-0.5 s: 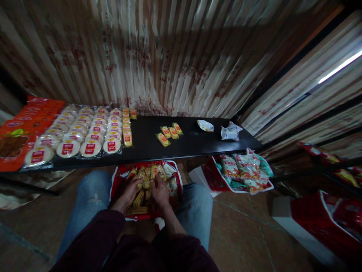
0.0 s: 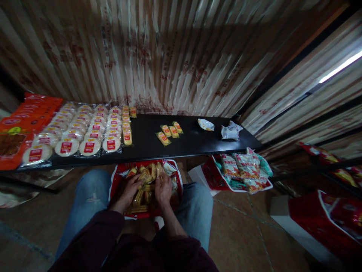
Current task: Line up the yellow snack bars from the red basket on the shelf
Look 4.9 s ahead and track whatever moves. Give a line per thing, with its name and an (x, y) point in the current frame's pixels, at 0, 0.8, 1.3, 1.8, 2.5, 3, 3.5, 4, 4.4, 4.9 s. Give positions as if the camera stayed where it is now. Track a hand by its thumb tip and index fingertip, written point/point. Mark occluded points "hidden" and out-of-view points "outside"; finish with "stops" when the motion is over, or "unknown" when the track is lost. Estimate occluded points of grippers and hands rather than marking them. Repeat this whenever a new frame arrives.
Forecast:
yellow snack bar with red label: hidden (139, 178) (142, 176) (146, 177) (145, 178) (149, 176) stops
left hand: (144, 181)/(143, 175) (140, 179)/(139, 174) (140, 176)/(140, 172) (144, 178)/(144, 174) (146, 183)/(148, 176) (148, 183)/(148, 175) (148, 182)/(148, 175) (144, 177)/(142, 172) (142, 174)/(141, 172) (144, 172)/(144, 171)
right hand: (160, 179)/(161, 173) (150, 183)/(148, 176) (153, 178)/(152, 172) (151, 177)/(151, 172) (150, 177)/(148, 176) (153, 177)/(153, 172) (155, 176)/(156, 170) (156, 176)/(156, 172) (153, 180)/(154, 179) (151, 180)/(151, 176)

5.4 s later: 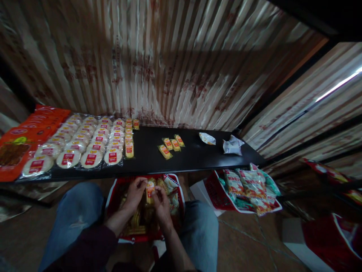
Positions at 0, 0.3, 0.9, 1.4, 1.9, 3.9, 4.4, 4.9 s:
yellow snack bar with red label: (150, 190) (151, 185) (152, 170) (154, 158) (149, 143) hidden hidden (137, 126)
left hand: (147, 181)/(148, 182) (149, 175)/(149, 176) (147, 168)/(147, 162) (148, 164)/(152, 158) (146, 147)/(148, 142) unknown
right hand: (153, 192)/(153, 190) (153, 186)/(154, 183) (154, 173)/(155, 170) (155, 161)/(157, 158) (150, 147)/(152, 143) unknown

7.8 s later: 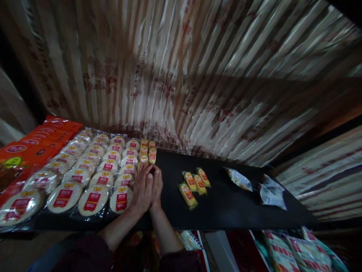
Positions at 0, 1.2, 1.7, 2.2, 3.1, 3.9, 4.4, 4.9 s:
left hand: (149, 175)/(153, 166) (156, 180)/(154, 167) (155, 181)/(153, 167) (156, 183)/(155, 169) (161, 206)/(164, 194) (138, 189)/(141, 174) (144, 190)/(146, 175) (145, 188)/(147, 172)

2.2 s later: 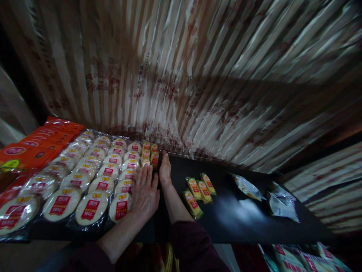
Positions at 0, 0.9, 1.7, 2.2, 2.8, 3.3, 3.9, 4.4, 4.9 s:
left hand: (158, 191)/(157, 175) (163, 216)/(166, 202) (139, 197)/(143, 180) (145, 199)/(147, 181) (146, 196)/(149, 178) (147, 194)/(150, 178) (151, 196)/(152, 182) stops
right hand: (166, 155)/(163, 151) (176, 196)/(167, 187) (149, 196)/(149, 185) (159, 183)/(154, 176) (156, 173)/(151, 167) (159, 173)/(152, 168) (163, 166)/(158, 161) (153, 164)/(150, 161) (155, 164)/(154, 160)

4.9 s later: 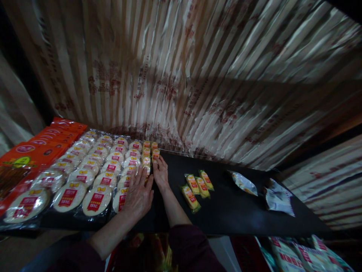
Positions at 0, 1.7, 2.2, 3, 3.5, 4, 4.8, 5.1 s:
left hand: (153, 190)/(153, 176) (161, 181)/(160, 172) (159, 182)/(158, 172) (158, 183)/(156, 172) (157, 182)/(155, 172) (157, 183)/(154, 171) (162, 191)/(162, 178) (167, 233)/(180, 210)

